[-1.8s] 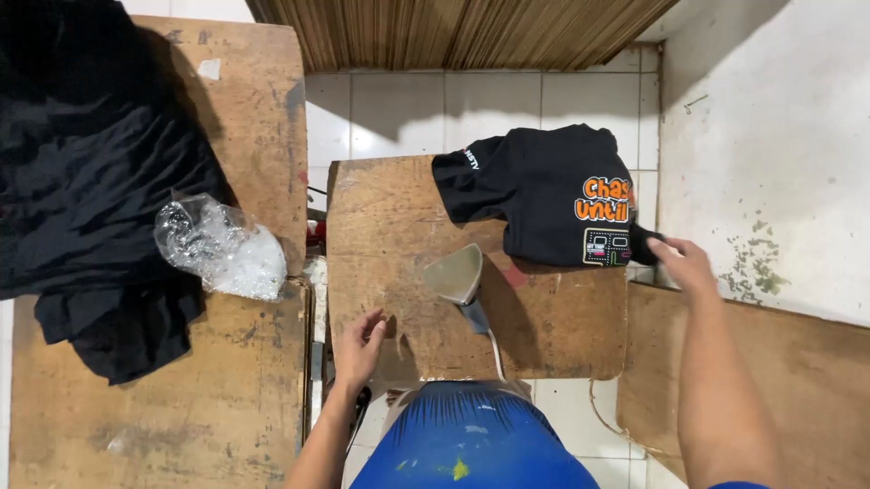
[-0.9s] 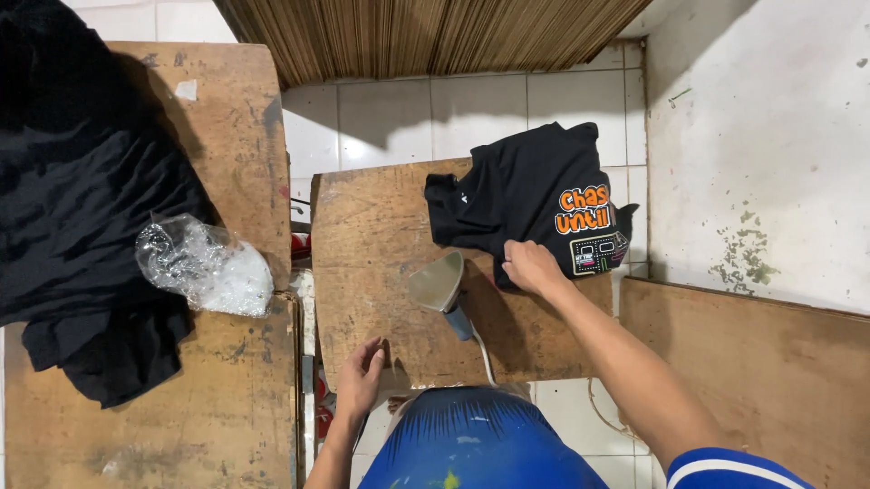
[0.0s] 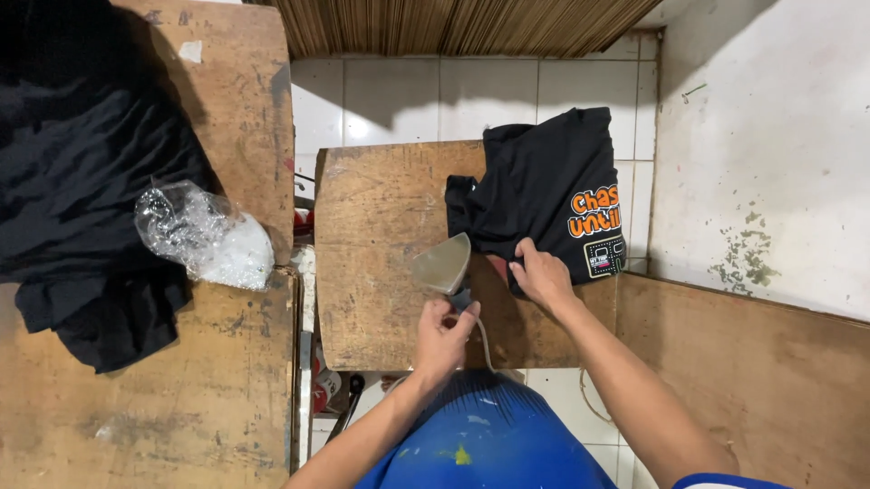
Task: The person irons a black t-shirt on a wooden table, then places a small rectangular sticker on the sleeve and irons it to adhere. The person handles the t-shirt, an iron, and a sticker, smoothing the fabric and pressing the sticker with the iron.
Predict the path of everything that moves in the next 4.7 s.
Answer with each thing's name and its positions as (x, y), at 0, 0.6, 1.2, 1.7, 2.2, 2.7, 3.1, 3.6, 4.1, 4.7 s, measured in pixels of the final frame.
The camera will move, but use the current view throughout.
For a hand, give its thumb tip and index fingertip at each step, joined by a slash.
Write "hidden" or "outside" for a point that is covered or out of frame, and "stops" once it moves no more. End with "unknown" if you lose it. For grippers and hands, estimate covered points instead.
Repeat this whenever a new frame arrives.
black t-shirt with orange print: (548, 194) (541, 218) (543, 221) (536, 215) (525, 236) stops
clothes iron: (446, 272) (377, 304) (374, 307) stops
clear plastic bag of white stickers: (208, 238) (208, 238) (208, 238) (208, 238) (208, 238) (213, 238) (159, 375) (227, 450) (236, 467) (257, 464)
left hand: (469, 306)/(452, 311) (401, 341)/(397, 331) (393, 353)/(393, 338) (380, 380)/(375, 358) (291, 463)/(288, 439) outside/(239, 488) outside outside outside outside
right hand: (515, 266)/(521, 256) (509, 311)/(507, 305) (449, 231)/(453, 227) (483, 250)/(471, 229) (462, 221)/(460, 207) (165, 274)/(159, 200) (109, 426)/(99, 432) outside outside outside

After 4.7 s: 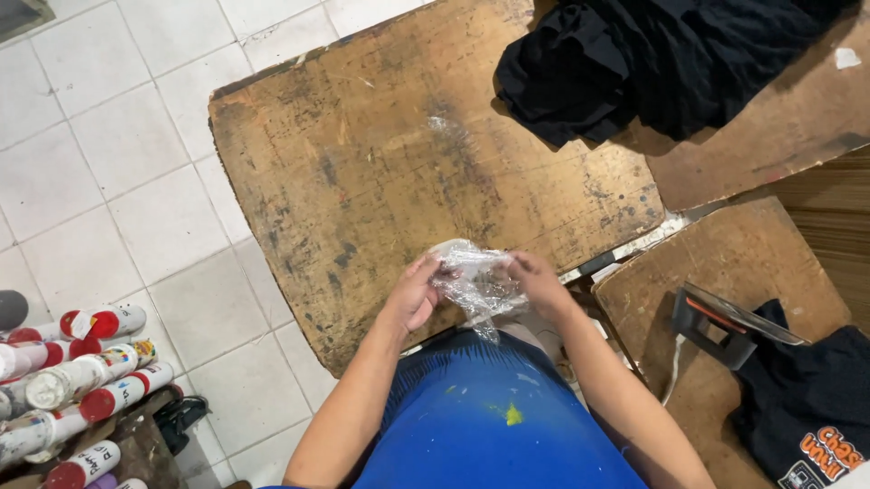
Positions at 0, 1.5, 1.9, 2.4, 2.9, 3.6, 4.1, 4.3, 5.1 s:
pile of plain black t-shirts: (673, 54) (673, 54) (673, 54) (673, 54) (673, 54) (673, 54) outside outside outside
left hand: (434, 261)/(439, 255) (442, 244)/(451, 246) (446, 263)/(450, 251) (461, 263)/(452, 240) (443, 276)/(451, 235) (458, 269)/(454, 248) (423, 257)/(400, 240) (424, 252)/(399, 240) (437, 242)/(407, 232)
right hand: (502, 260)/(493, 257) (506, 234)/(509, 248) (499, 256)/(499, 252) (487, 246)/(484, 255) (492, 255)/(496, 249) (548, 247)/(551, 246) (754, 68)/(768, 82) (755, 33)/(762, 65) (738, 45)/(780, 61)

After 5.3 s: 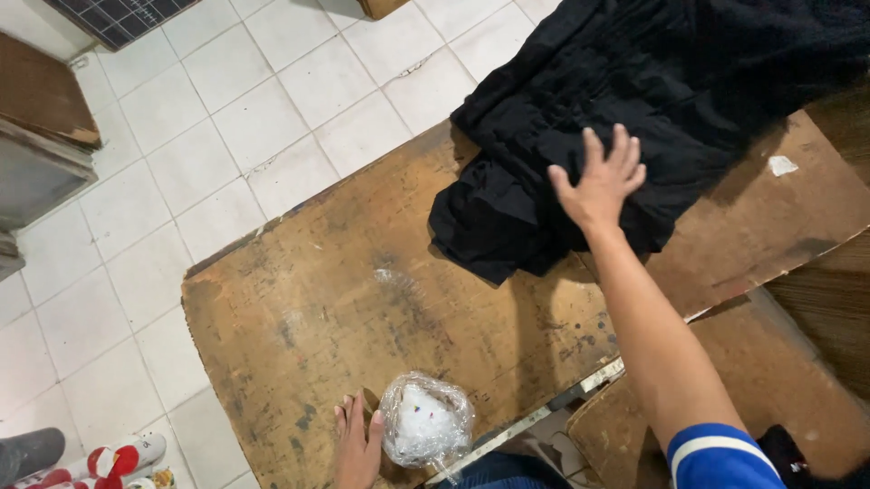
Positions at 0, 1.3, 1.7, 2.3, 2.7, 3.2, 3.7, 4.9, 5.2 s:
pile of plain black t-shirts: (632, 122) (627, 125) (673, 157) (671, 145) (670, 146) (680, 160) (675, 156) (675, 196) (675, 196)
left hand: (378, 412)/(358, 392) (386, 409)/(367, 391) (387, 414)/(364, 391) (392, 414)/(368, 391) (386, 417)/(362, 397) (394, 412)/(369, 394) (393, 412)/(369, 392) (400, 421)/(379, 396) (402, 418)/(405, 415)
right hand: (554, 169)/(588, 133) (710, 124)/(727, 124) (770, 299)/(746, 288) (657, 169)/(663, 127) (748, 160)/(831, 128) (531, 170)/(544, 136) (622, 104)/(617, 88) (530, 248)/(539, 229) (465, 346)/(464, 324)

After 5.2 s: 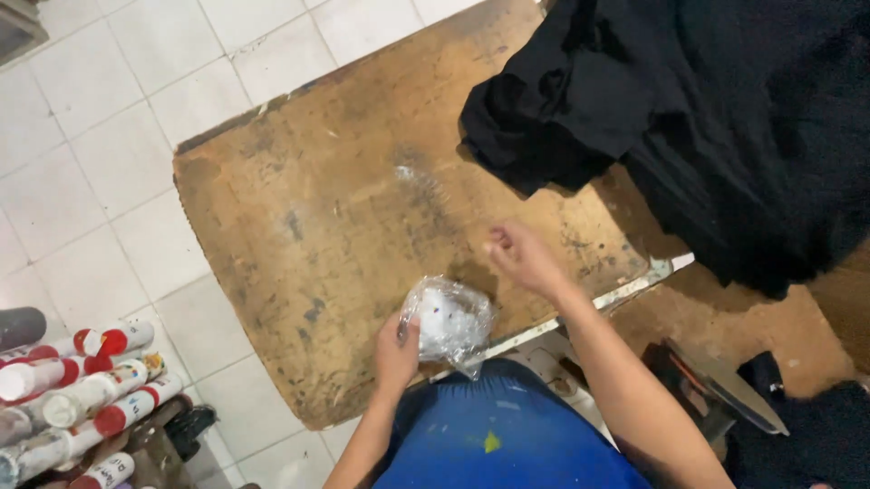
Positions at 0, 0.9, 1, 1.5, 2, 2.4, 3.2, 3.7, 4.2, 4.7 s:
clear plastic bag of white stickers: (447, 321) (446, 338) (448, 338) (471, 350) (506, 346) outside (799, 351) (785, 345) (798, 344) (782, 339)
left hand: (416, 316)/(417, 314) (415, 351)/(414, 322) (410, 352)/(414, 323) (430, 360)/(434, 323) (431, 350)/(436, 324) (437, 339)/(428, 310) (513, 371)/(489, 339) (514, 380)/(495, 353) (500, 391)/(482, 364) (508, 390)/(489, 362)
right hand: (493, 249)/(492, 227) (462, 340)/(466, 326) (466, 345)/(479, 331) (499, 363)/(492, 332) (546, 373)/(541, 333) outside (823, 395)/(839, 372) (809, 384)/(816, 353) (862, 371)/(861, 361) (782, 345)/(801, 347)

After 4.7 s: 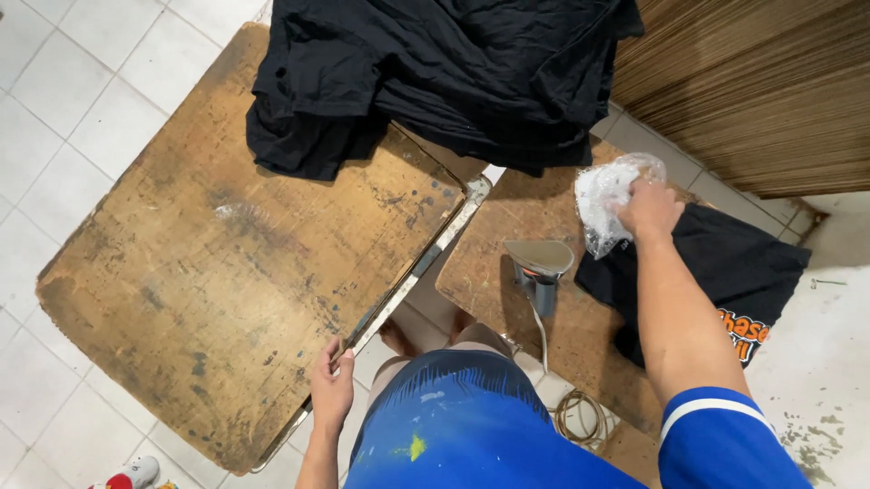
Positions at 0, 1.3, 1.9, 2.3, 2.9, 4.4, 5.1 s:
clothes iron: (540, 268) (539, 269) (539, 297) stops
left hand: (348, 352)/(336, 337) (347, 337)/(344, 324) (346, 321)/(342, 306) (347, 315)/(344, 306) (347, 311)/(342, 306) (360, 325)/(353, 314) (310, 340)/(321, 324)
right hand: (607, 202)/(629, 196) (519, 312)/(536, 297) (525, 333)/(535, 335) (531, 354)/(544, 330) (556, 348)/(559, 328) (688, 196)/(685, 198) (286, 375)/(292, 370)

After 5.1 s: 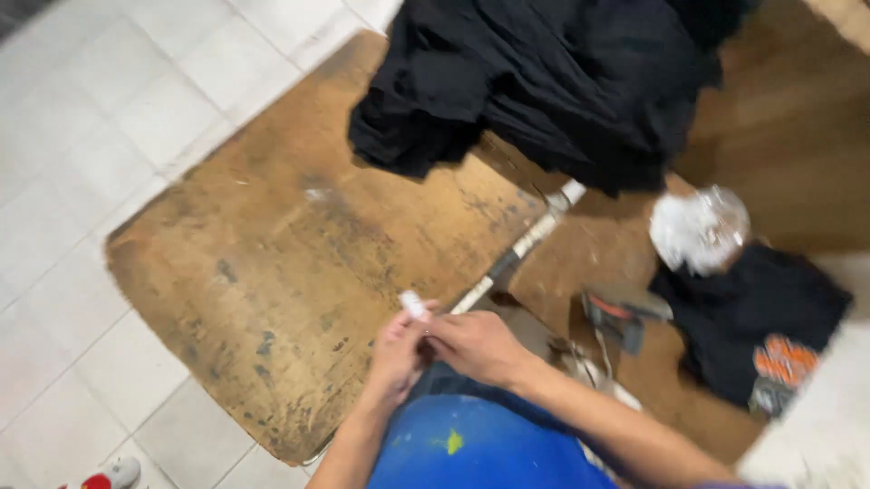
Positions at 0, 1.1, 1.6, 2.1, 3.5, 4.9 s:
black t-shirt with orange print: (754, 319) (768, 323) (769, 325) (777, 323) (800, 325) (711, 311)
small white rectangular sticker: (415, 306) (471, 305) (492, 320) (492, 332) (502, 330) (455, 340)
left hand: (429, 316)/(435, 302) (484, 313)/(486, 311) (505, 328)/(505, 327) (507, 342)/(506, 339) (515, 339)/(517, 335) (448, 329)/(460, 346)
right hand: (427, 339)/(431, 335) (660, 289)/(669, 297) (655, 288)/(658, 296) (654, 287)/(664, 296) (693, 337)/(694, 336) (468, 321)/(468, 318)

